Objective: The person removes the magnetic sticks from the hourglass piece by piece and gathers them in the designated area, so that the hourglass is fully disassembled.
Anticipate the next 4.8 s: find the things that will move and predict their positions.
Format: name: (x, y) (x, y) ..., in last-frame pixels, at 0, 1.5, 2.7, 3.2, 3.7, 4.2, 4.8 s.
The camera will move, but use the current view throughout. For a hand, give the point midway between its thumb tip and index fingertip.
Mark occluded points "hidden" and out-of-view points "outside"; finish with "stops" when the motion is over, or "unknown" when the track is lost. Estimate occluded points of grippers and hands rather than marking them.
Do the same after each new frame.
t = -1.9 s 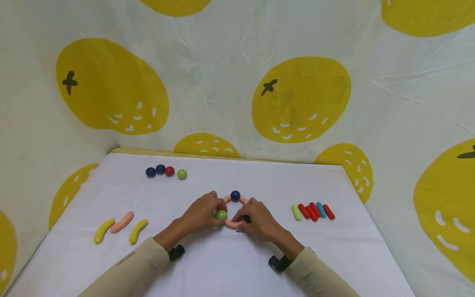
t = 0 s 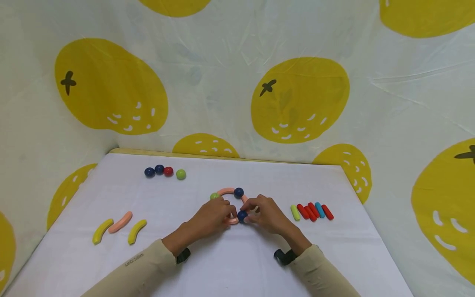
green magnetic ball: (215, 196) (215, 196) (232, 184) (234, 184) (234, 185) (234, 184) (240, 183)
dark blue magnetic ball: (238, 192) (240, 192) hidden hidden hidden (249, 201) (248, 203)
dark blue magnetic ball: (242, 216) (241, 216) (230, 211) (229, 211) (226, 210) (208, 195) (195, 174)
curved pink magnetic stick: (232, 221) (168, 225) hidden (148, 228) stops
curved pink magnetic stick: (245, 201) (247, 205) (242, 213) (241, 214) (240, 214) (242, 213) (236, 212)
curved pink magnetic stick: (226, 191) (227, 189) (244, 187) (245, 188) (245, 189) (244, 189) (248, 189)
left hand: (238, 221) (174, 225) (197, 218) (237, 215) (234, 213) (217, 198) (203, 177)
right hand: (248, 217) (253, 207) (245, 213) (244, 214) (242, 215) (252, 203) (251, 206)

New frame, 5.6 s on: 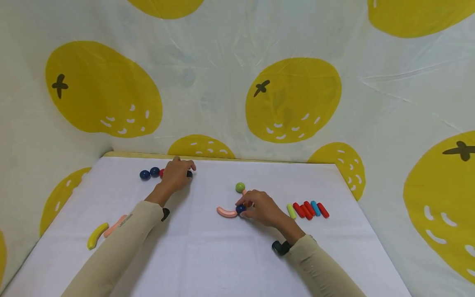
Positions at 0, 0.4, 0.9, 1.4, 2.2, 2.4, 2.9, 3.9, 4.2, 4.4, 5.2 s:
green magnetic ball: (240, 187) (240, 188) (244, 189) (245, 189) (249, 191) (248, 192) hidden hidden hidden hidden (248, 203)
dark blue magnetic ball: (240, 209) (240, 209) (239, 210) (238, 211) (236, 211) (234, 212) (231, 212) (228, 211) (228, 212) (225, 211) (203, 188)
curved pink magnetic stick: (226, 214) (226, 214) (229, 213) (225, 215) (179, 216) (170, 218) (162, 221) (155, 234) stops
curved pink magnetic stick: (244, 193) hidden hidden hidden (246, 208) (245, 208) (242, 212) stops
left hand: (198, 175) (222, 200) (237, 214) (234, 216) (186, 218) (177, 223) (169, 230) (235, 216) (235, 215) (233, 214) (211, 192)
right hand: (243, 211) (244, 211) (243, 211) (243, 212) (245, 211) (245, 212) (243, 214) (243, 213) (241, 215) (240, 214) (251, 205)

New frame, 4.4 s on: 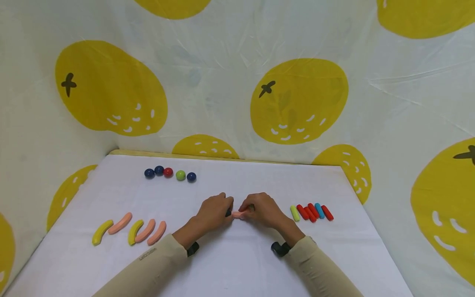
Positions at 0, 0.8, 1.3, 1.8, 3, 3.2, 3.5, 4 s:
green magnetic ball: hidden (252, 204) (249, 206) (248, 208) (244, 212) (244, 212) (244, 212) (230, 210)
dark blue magnetic ball: (229, 211) (207, 188) (205, 174) stops
curved pink magnetic stick: (240, 214) (243, 214) (239, 216) (236, 216) (232, 219) (226, 221) (204, 218) (179, 223)
left hand: (236, 215) (215, 192) (212, 177) (213, 177) (239, 219) (232, 222) (212, 220) (185, 227)
right hand: (244, 215) (255, 206) (253, 208) (251, 209) (248, 214) (248, 213) (248, 214) (234, 211)

